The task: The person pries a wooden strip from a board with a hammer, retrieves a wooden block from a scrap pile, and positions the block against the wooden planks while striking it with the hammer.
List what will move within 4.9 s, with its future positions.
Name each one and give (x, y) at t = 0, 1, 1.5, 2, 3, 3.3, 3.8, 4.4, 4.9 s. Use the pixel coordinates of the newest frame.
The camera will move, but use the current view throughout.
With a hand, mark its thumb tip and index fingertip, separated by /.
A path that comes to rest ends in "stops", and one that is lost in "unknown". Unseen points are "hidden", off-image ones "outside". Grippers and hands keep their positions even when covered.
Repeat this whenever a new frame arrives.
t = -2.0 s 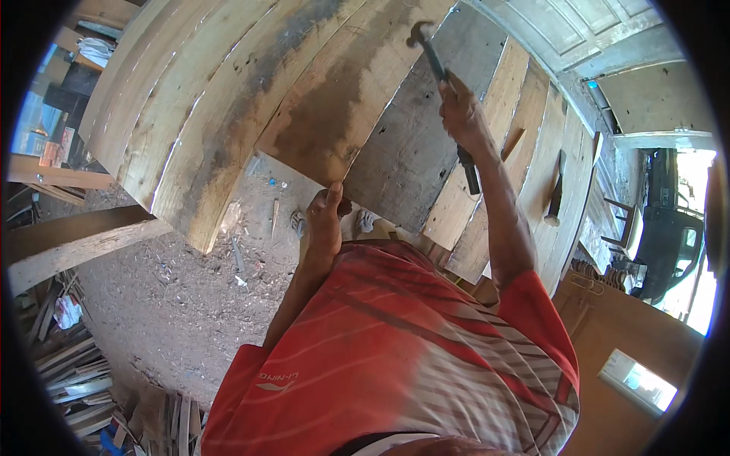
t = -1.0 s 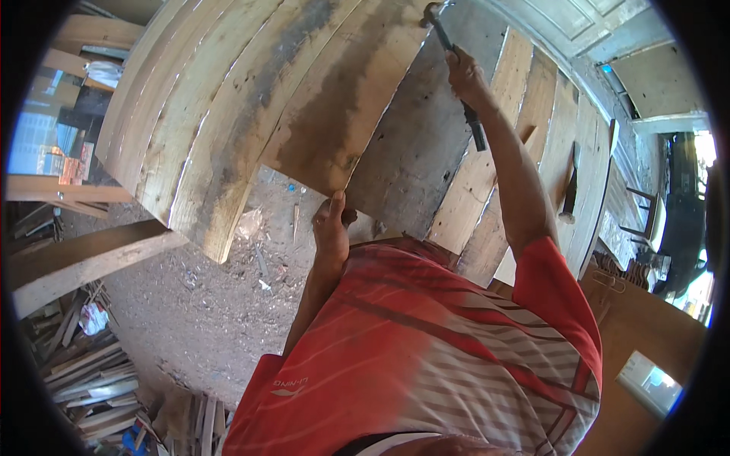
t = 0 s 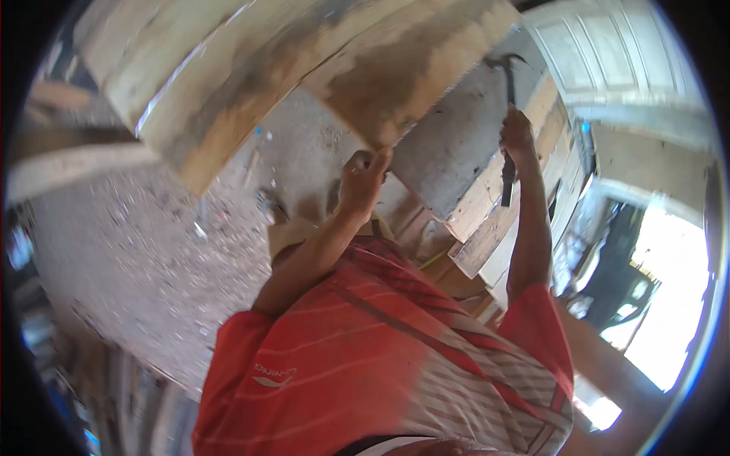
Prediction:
claw hammer with dark handle: (511, 120) (540, 138) (555, 149) (506, 128) (536, 97) (497, 105) (512, 146) (485, 205) (493, 211)
left hand: (387, 150)/(385, 163) (306, 177)/(316, 174) (321, 179)/(330, 176) (365, 200)/(356, 185) (379, 147)/(376, 149) (380, 146)/(380, 151) (364, 149)/(364, 153) (414, 235)/(397, 233) (426, 228)/(415, 233)
right hand: (504, 118)/(503, 118) (539, 93)/(535, 99) (536, 90)/(532, 108) (508, 108)/(500, 119) (522, 92)/(515, 105) (491, 99)/(495, 108) (504, 146)/(501, 154) (475, 201)/(481, 204) (515, 283)/(518, 276)

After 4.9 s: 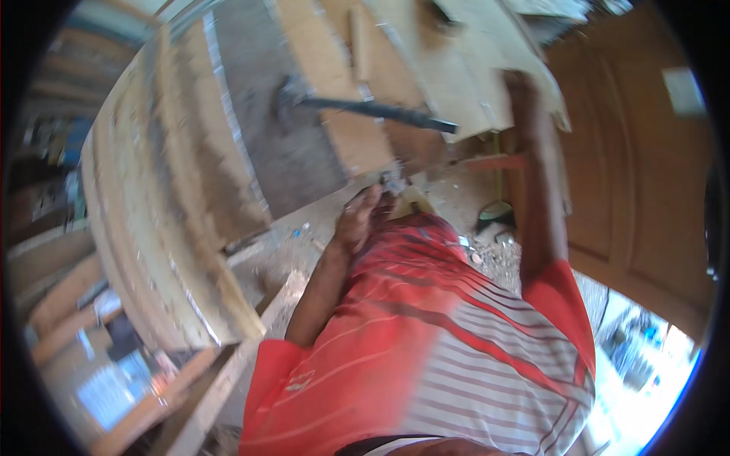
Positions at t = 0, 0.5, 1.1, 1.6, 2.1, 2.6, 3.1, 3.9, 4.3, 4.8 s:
left hand: (370, 188)/(385, 189) (335, 192)/(360, 189) (340, 175)/(366, 175) (339, 178)/(367, 174) (334, 188)/(352, 201) (377, 204)/(377, 216) (356, 232)/(355, 242) (558, 265)/(546, 271) (608, 278)/(599, 279) (610, 249)/(604, 256)
right hand: (510, 88)/(505, 78) (568, 105)/(570, 103) (552, 95)/(549, 113) (554, 97)/(549, 113) (594, 209)/(586, 209) (416, 350)/(409, 354) (455, 353)/(448, 357) (548, 340)/(542, 339) (538, 361)/(531, 360) (599, 322)/(594, 324)

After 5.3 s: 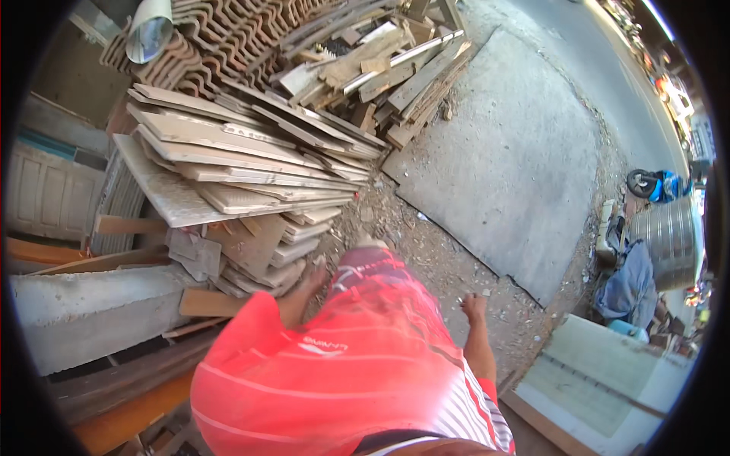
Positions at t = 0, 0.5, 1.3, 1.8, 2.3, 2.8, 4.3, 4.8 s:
small brown wooden block: (349, 36) (349, 36) (349, 36) (354, 38) (359, 58) (351, 279) (279, 455) (222, 455)
left hand: (333, 255)/(330, 264) (350, 167)/(359, 182) (448, 236)/(463, 254) (486, 242)/(502, 256) (445, 249)/(453, 257) (345, 278)/(339, 274) (277, 448)/(277, 446) (288, 448)/(300, 448)
right hand: (475, 291)/(472, 297) (475, 200)/(478, 208) (374, 39)/(375, 39) (354, 48)/(357, 38) (369, 51)/(353, 65) (369, 278)/(333, 267) (199, 392)/(202, 391) (206, 400)/(208, 399)

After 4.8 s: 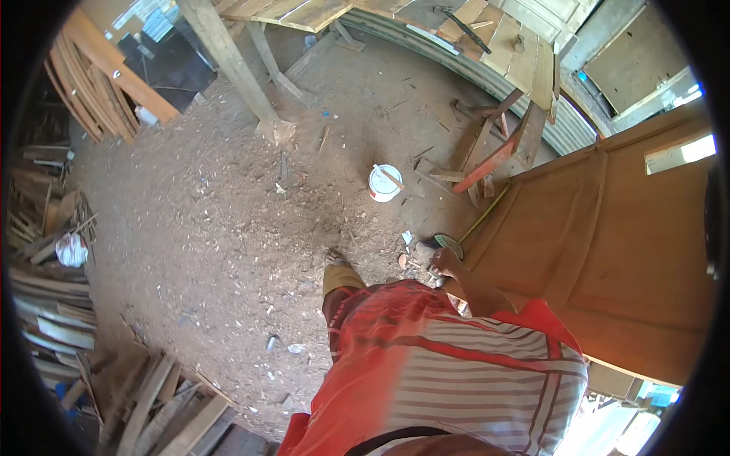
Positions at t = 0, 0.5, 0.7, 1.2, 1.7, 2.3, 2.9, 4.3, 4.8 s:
claw hammer with dark handle: (464, 28) (464, 28) (464, 28) (457, 27) outside outside outside outside outside
small brown wooden block: (319, 274) (289, 145) (343, 60) outside outside stops
left hand: (334, 358)/(330, 367) (288, 143)/(281, 145) (347, 57)/(338, 58) outside outside outside (421, 0)/outside (421, 3)/outside (416, 6)/(411, 2)
right hand: (430, 263)/(431, 265) (461, 145)/(461, 142) (476, 86)/(479, 82) (467, 46)/(472, 40) outside/(458, 9) outside outside outside outside

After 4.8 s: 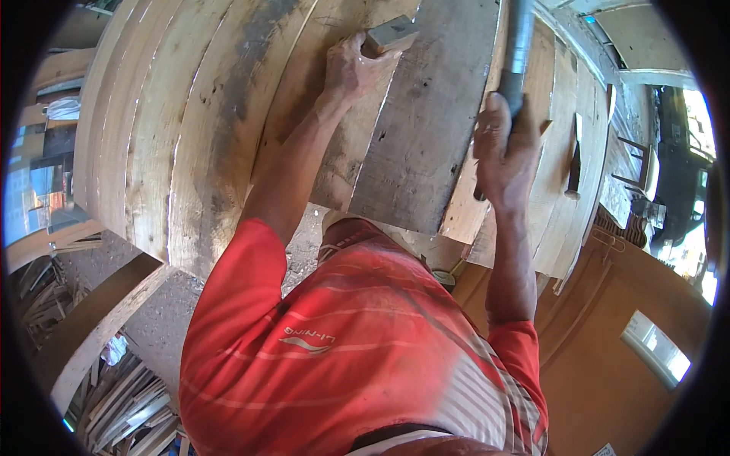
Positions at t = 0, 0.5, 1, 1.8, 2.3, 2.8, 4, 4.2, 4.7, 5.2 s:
claw hammer with dark handle: (511, 85) (441, 103) (431, 14) (366, 8) (380, 79) (486, 122) (442, 111) (451, 133) (516, 272) (480, 311)
small brown wooden block: (390, 35) (385, 38) (267, 18) (271, 16) (277, 13) (393, 35) (394, 38) (383, 34) (403, 69) (423, 290)
left hand: (381, 61)/(367, 45) (398, 52)/(373, 41) (282, 25)/(256, 27) (288, 29)/(263, 35) (294, 28)/(273, 37) (399, 50)/(372, 38) (400, 55)/(373, 44) (396, 54)/(369, 44) (422, 92)/(385, 80) (424, 305)/(413, 287)
right hand: (485, 99)/(488, 112) (439, 118)/(456, 127) (423, 35)/(428, 54) (331, 30)/(354, 36) (374, 96)/(392, 107) (461, 119)/(478, 120) (441, 120)/(459, 123) (448, 156)/(456, 169) (498, 287)/(495, 289) (472, 319)/(473, 318)

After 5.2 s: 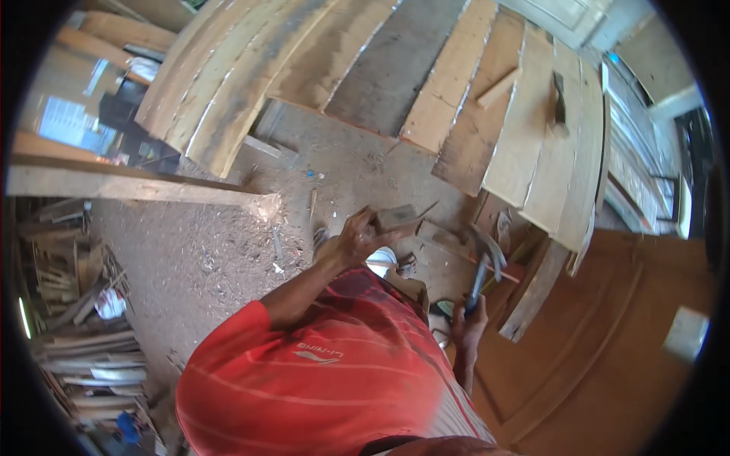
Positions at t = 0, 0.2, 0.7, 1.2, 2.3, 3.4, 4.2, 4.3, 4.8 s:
claw hammer with dark handle: (476, 291) (430, 297) (361, 293) (385, 326) (394, 340) (392, 337) (359, 283) (353, 285) (352, 285)
small brown wooden block: (397, 220) (356, 252) (325, 273) (369, 320) (385, 327) (376, 325) (346, 272) stops
left hand: (396, 238)/(387, 216) (356, 261)/(347, 251) (328, 273)/(325, 265) (380, 247)/(374, 241) (421, 127)/(413, 133) (415, 125)/(415, 142) (348, 265)/(347, 260) (350, 262)/(347, 262) (352, 270)/(350, 270)
right hand: (464, 298)/(466, 301) (421, 305)/(424, 311) (357, 287)/(357, 296) (376, 323)/(375, 321) (392, 331)/(387, 333) (382, 328)/(383, 336) (351, 278)/(353, 284) stops

